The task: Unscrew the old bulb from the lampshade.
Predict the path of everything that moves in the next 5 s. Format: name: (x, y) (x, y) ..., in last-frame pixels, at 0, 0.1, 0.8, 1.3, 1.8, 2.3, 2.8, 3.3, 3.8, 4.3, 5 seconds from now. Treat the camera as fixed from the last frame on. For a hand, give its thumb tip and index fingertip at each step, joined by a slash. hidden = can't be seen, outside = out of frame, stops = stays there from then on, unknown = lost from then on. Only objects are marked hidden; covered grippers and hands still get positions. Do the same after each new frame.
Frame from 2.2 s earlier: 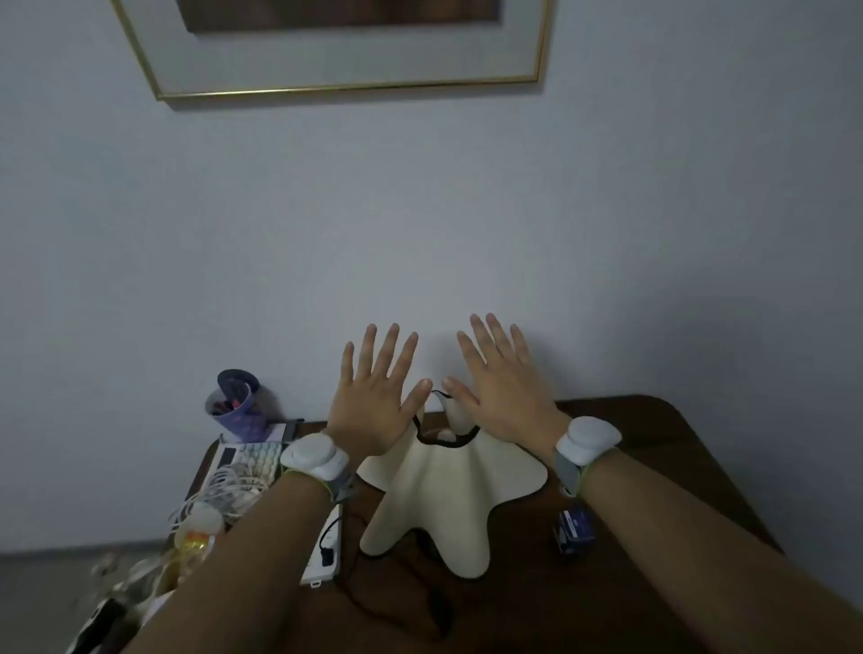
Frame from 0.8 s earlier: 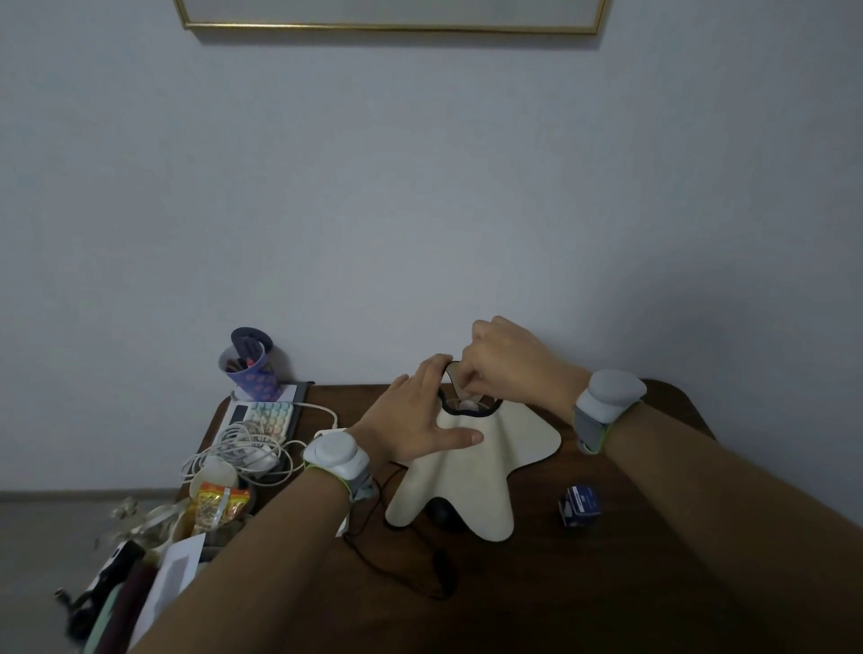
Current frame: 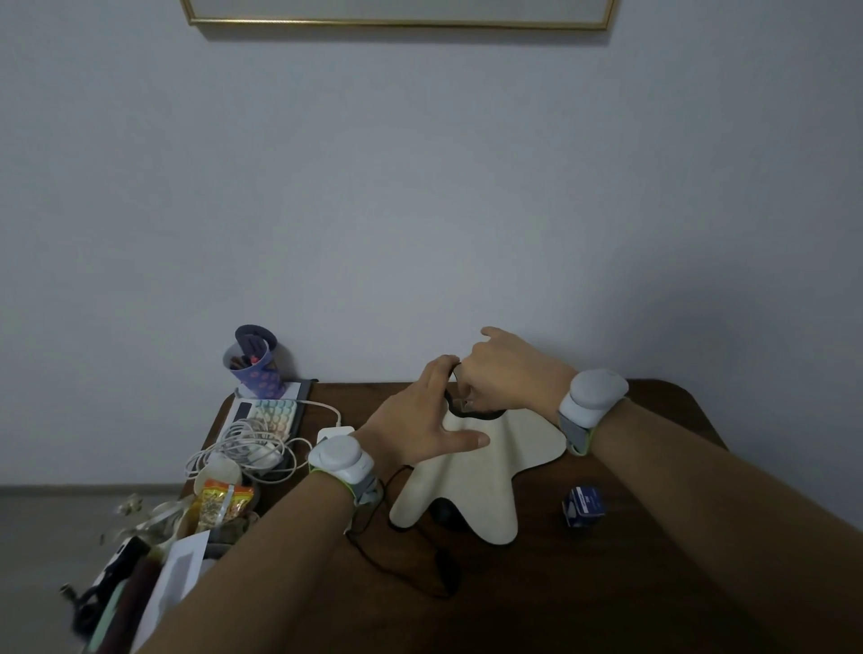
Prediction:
right hand: (463, 397)/(482, 395) (465, 397)/(485, 395) (467, 391)/(474, 404) (460, 394)/(482, 398) (458, 396)/(486, 398) (463, 397)/(473, 396) (478, 376)/(480, 389) (467, 386)/(463, 395) (461, 388)/(478, 394) (465, 394)/(485, 390) (458, 392)/(481, 394)

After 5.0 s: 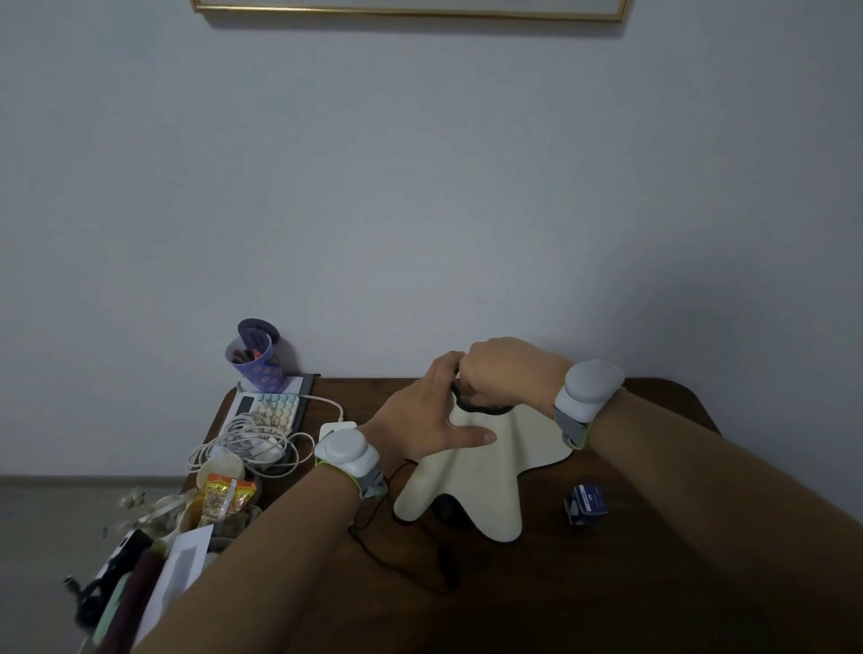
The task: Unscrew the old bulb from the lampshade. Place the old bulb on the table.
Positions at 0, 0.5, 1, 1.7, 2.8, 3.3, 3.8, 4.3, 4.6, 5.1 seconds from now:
cream wavy lampshade with black trim: (479, 450) (479, 450) (479, 451) (480, 451) (479, 448) (490, 435) stops
slim white and gold bulb: hidden hidden (479, 399) (478, 398) (474, 370) (489, 330) (583, 320) (658, 338) (686, 356) (686, 455)
left hand: (494, 437)/(471, 356) (494, 436)/(470, 357) (494, 436)/(468, 356) (493, 435)/(468, 355) (498, 409)/(478, 352) (472, 320)/(464, 341) (571, 301)/(552, 335) (653, 317)/(622, 348) (681, 350)/(651, 349) (695, 468)/(663, 418)
right hand: (464, 389)/(488, 391) (464, 392)/(481, 389) (474, 393)/(482, 398) (468, 394)/(479, 398) (476, 358)/(458, 353) (488, 307)/(473, 295) (586, 290)/(583, 283) (648, 375)/(650, 300) (674, 392)/(681, 322) (677, 479)/(677, 418)

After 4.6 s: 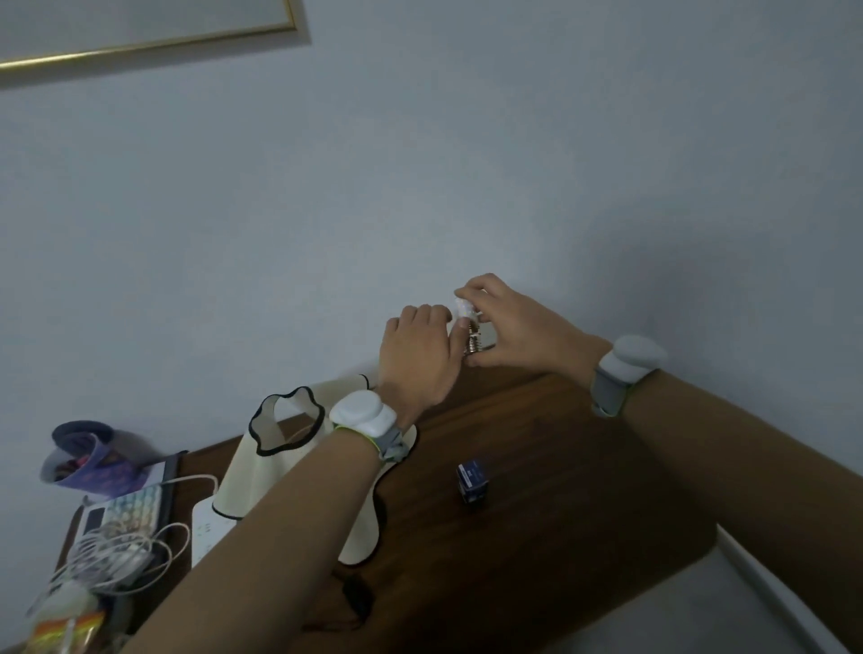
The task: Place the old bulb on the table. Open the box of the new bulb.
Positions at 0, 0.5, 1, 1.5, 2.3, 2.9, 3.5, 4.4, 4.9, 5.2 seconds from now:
slim white and gold bulb: (468, 325) (518, 408) (514, 486) (506, 501) stops
left hand: (459, 322)/(444, 327) (521, 419)/(491, 381) (492, 520)/(459, 471) (482, 542)/(446, 492) (481, 535)/(445, 487) (480, 538)/(445, 487) (479, 539)/(444, 488) (503, 473)/(462, 430) (456, 406)/(416, 352) (361, 413)/(312, 357)
right hand: (467, 362)/(458, 295) (516, 432)/(506, 376) (521, 514)/(501, 454) (515, 530)/(490, 468) (514, 533)/(488, 468) (518, 530)/(495, 463) (521, 534)/(499, 463) (483, 441)/(482, 411) (440, 379)/(435, 345) (355, 395)/(347, 346)

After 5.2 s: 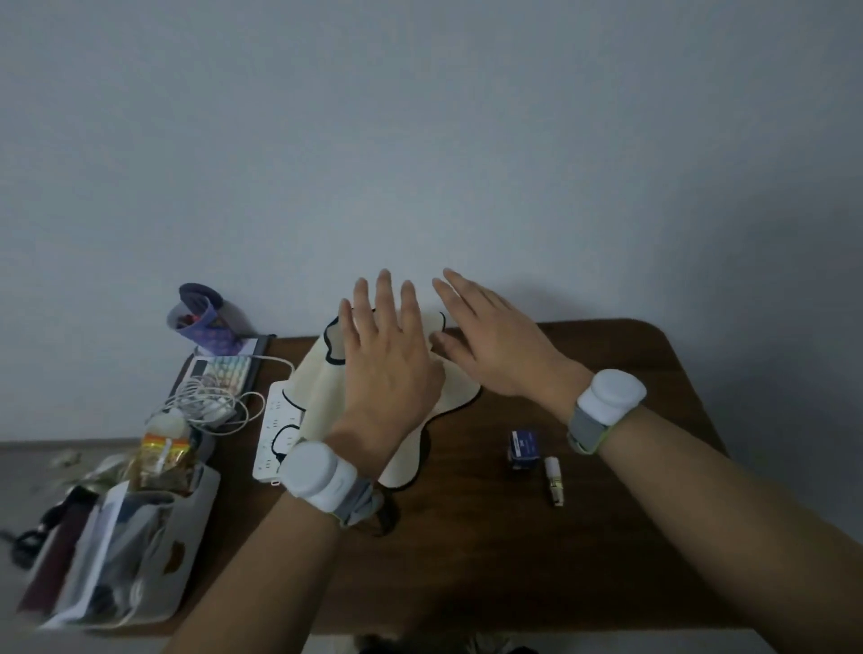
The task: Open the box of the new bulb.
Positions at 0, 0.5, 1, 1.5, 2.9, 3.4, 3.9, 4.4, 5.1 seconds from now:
cream wavy lampshade with black trim: (337, 391) (337, 391) (386, 402) (382, 398) (585, 344) (615, 371) (602, 395) (592, 397) (586, 387)
left hand: (436, 354)/(402, 283) (390, 408)/(313, 302) (380, 420)/(340, 314) (338, 367)/(332, 297) (576, 294)/(610, 232) (604, 331)/(633, 287) (590, 357)/(614, 317) (579, 369)/(599, 326) (547, 384)/(553, 340)
right hand: (434, 334)/(439, 282) (379, 404)/(368, 297) (398, 395)/(367, 305) (392, 388)/(367, 298) (607, 343)/(630, 253) (630, 371)/(657, 305) (617, 393)/(636, 333) (611, 395)/(624, 338) (592, 390)/(603, 337)

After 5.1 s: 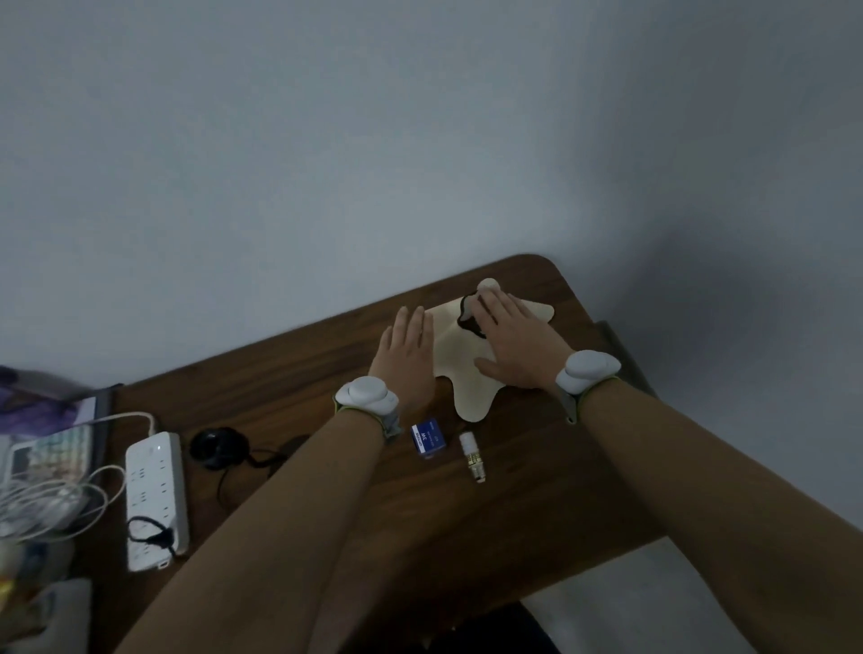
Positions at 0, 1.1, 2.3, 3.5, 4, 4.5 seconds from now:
small blue bulb box: (429, 438) (422, 439) (407, 442) (390, 449) stops
left hand: (429, 364)/(425, 312) (428, 452)/(404, 433) (399, 453)/(388, 452) (388, 462)/(374, 458) (387, 459)/(367, 448) (381, 464)/(363, 441)
right hand: (474, 359)/(474, 296) (417, 452)/(418, 426) (397, 444)/(409, 423) (385, 451)/(408, 443) (384, 437)/(386, 420) (407, 425)/(410, 425)

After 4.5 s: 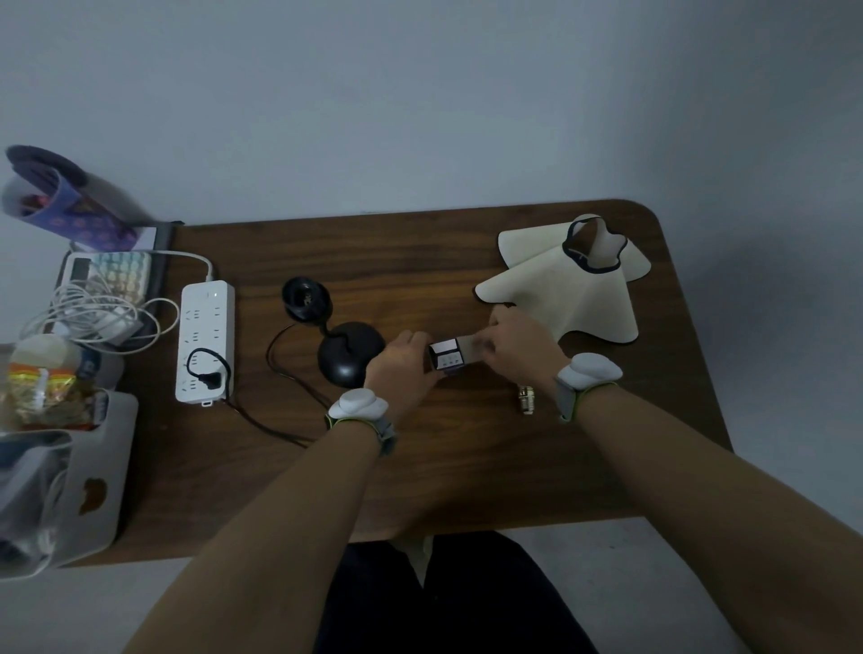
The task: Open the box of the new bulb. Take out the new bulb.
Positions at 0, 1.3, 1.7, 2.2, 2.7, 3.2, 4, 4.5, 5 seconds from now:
round white bulb: hidden hidden (444, 363) (450, 365) (446, 366) (453, 357) (466, 344) (468, 335) (498, 369)
left hand: (442, 369)/(427, 343) (436, 352)/(426, 342) (426, 339)/(422, 354) (436, 341)/(434, 353) (435, 344)/(435, 355) (440, 334)/(438, 346) (441, 331)/(443, 333) (435, 329)/(438, 325) (414, 361)/(407, 367)
right hand: (478, 339)/(477, 341) (454, 373)/(470, 361) (458, 372)/(460, 353) (449, 357)/(469, 363) (451, 354)/(468, 363) (447, 353)/(472, 360) (463, 351)/(472, 328) (463, 342)/(471, 320) (496, 345)/(511, 363)

